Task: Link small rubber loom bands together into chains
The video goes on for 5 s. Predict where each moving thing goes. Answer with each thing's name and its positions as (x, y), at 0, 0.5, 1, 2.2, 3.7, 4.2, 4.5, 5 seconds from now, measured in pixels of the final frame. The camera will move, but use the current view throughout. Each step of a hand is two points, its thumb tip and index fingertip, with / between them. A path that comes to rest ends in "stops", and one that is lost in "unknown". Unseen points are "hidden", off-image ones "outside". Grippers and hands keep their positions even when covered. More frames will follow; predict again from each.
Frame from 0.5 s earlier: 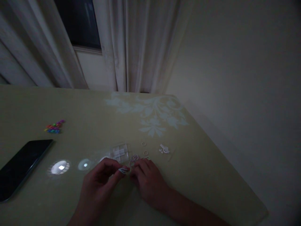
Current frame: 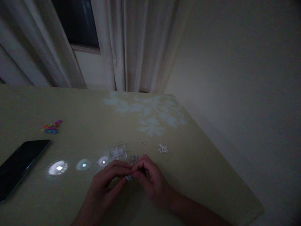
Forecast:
bunch of light blue loom bands: (129, 178) (119, 167) (121, 168) (124, 170) (126, 173) (128, 175) (132, 179) (110, 154)
left hand: (128, 177)/(133, 173) (121, 165)/(120, 163) (121, 167)/(121, 166) (124, 170)/(128, 168) (126, 171)/(127, 171) (126, 174)/(132, 173) (132, 176)/(136, 174) (109, 154)/(111, 152)
right hand: (135, 172)/(134, 176) (133, 170)/(132, 169) (132, 169)/(131, 166) (137, 173)/(138, 170) (141, 176)/(141, 173) (141, 171)/(141, 171) (135, 178)/(136, 180) (145, 168)/(142, 165)

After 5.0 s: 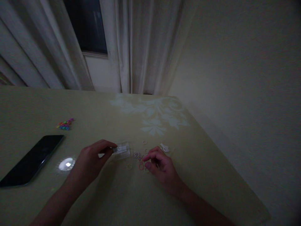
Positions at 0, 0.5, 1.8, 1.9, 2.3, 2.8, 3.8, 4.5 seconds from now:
left hand: (113, 150)/(116, 149) (111, 143)/(119, 145) (108, 156)/(121, 154) (106, 155)/(119, 151) (116, 150)/(118, 145) (124, 169)/(132, 171) (124, 170)/(133, 169) (122, 171)/(132, 171)
right hand: (146, 164)/(143, 162) (146, 166)/(144, 164) (149, 156)/(148, 155) (149, 158)/(148, 157) (151, 158)/(151, 159) (150, 157)/(150, 160) (149, 164)/(148, 162) (148, 160)/(146, 158)

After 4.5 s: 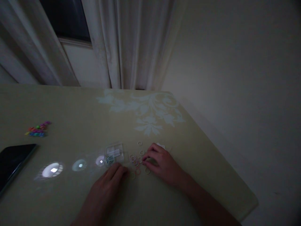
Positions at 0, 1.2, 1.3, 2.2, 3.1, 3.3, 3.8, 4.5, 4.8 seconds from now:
bunch of pale pink loom bands: (134, 159) (130, 165) (129, 165) (114, 163) (120, 164) (120, 164) (126, 165) stops
left hand: (116, 178)/(127, 176) (130, 168)/(130, 174) (129, 169)/(130, 172) (117, 161)/(122, 162) (123, 162)/(125, 165) (125, 164)/(125, 166) (129, 167)/(129, 168) (128, 166)/(129, 167) (129, 167)/(130, 169)
right hand: (144, 163)/(142, 161) (133, 171)/(132, 170) (132, 172)/(131, 172) (131, 169)/(130, 169) (132, 164)/(131, 163) (134, 163)/(132, 163) (131, 172)/(129, 171) (144, 152)/(144, 153) (134, 165)/(133, 163)

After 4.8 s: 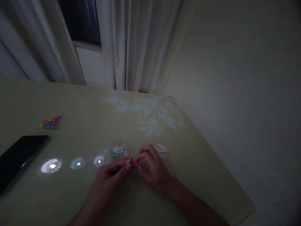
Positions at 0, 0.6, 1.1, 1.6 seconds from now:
single pale pink loom band: (142, 143) (142, 143) (142, 148) (132, 164)
right hand: (137, 162)/(136, 160) (143, 147)/(141, 143) (144, 149)/(143, 151) (135, 171)/(133, 170)

